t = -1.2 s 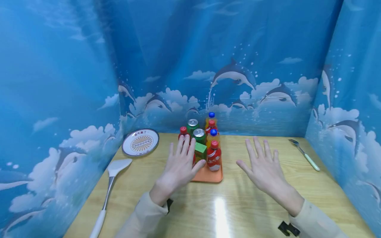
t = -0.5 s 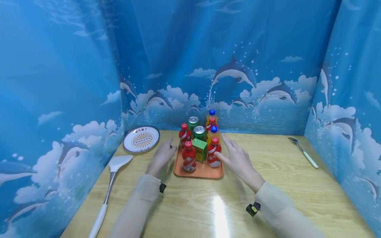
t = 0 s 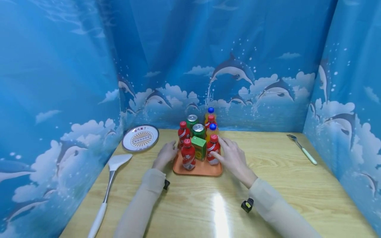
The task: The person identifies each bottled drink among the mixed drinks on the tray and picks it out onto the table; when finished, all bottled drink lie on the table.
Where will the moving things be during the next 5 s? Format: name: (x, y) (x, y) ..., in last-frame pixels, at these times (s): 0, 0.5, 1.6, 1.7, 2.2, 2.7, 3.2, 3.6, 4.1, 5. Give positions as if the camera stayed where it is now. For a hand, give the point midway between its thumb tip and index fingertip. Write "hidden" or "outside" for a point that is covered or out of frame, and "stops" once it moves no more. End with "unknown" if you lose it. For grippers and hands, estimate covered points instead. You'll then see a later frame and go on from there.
red drink bottle: (213, 150) (213, 150) (216, 147) (217, 146) (225, 139) (231, 132) (234, 128) (236, 125) stops
left hand: (176, 145) (178, 149) (177, 150) (176, 150) (176, 150) (176, 150) stops
right hand: (213, 144) (213, 144) (216, 142) (217, 141) (226, 134) (232, 126) (237, 122) (238, 120) stops

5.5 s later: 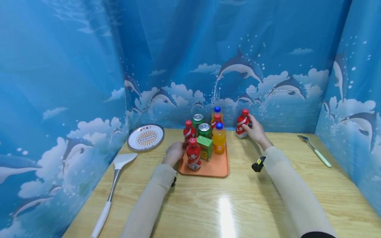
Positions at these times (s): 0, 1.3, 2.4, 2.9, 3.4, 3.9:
right hand: (246, 118) (231, 123) (219, 132) (218, 131) (219, 131) (221, 128)

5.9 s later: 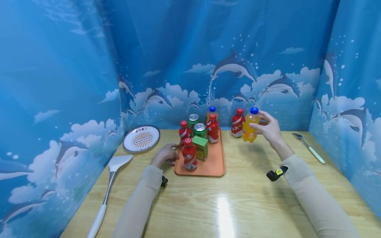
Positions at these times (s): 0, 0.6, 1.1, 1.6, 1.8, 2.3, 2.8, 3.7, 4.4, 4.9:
orange soda bottle with blue cap: (251, 126) (257, 121) (255, 122) stops
right hand: (253, 116) (259, 112) (258, 114) (258, 115) (258, 115) (258, 114) (246, 115) (195, 145) (188, 151) (188, 150)

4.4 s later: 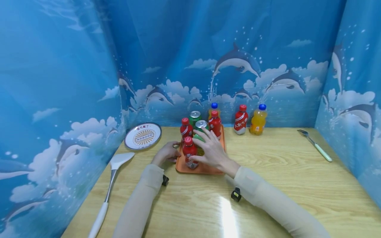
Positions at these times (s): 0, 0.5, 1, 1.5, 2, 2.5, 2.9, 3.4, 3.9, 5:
red drink bottle: (190, 153) (190, 152) (191, 145) (192, 141) (201, 138) (221, 131) (239, 125) (258, 123) (270, 121) (276, 121)
right hand: (189, 149) (189, 148) (190, 141) (193, 136) (202, 131) (223, 124) (242, 120) (261, 115) (272, 114) (279, 114)

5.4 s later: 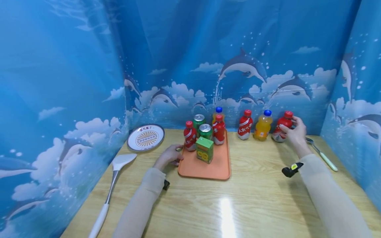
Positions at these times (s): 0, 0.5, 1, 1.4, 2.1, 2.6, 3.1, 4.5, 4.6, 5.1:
right hand: (287, 120) (289, 118) (291, 120) (283, 116) (250, 115) (234, 118) (224, 119) (218, 125) (218, 125) (219, 122)

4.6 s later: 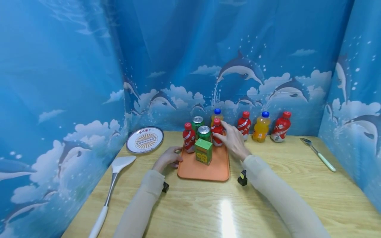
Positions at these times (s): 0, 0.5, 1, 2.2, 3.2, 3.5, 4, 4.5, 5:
red drink bottle: (218, 132) (218, 130) (221, 128) (238, 132) (241, 140) stops
right hand: (216, 127) (218, 123) (221, 121) (239, 125) (244, 131) (244, 131) (245, 131) (230, 128) (208, 129)

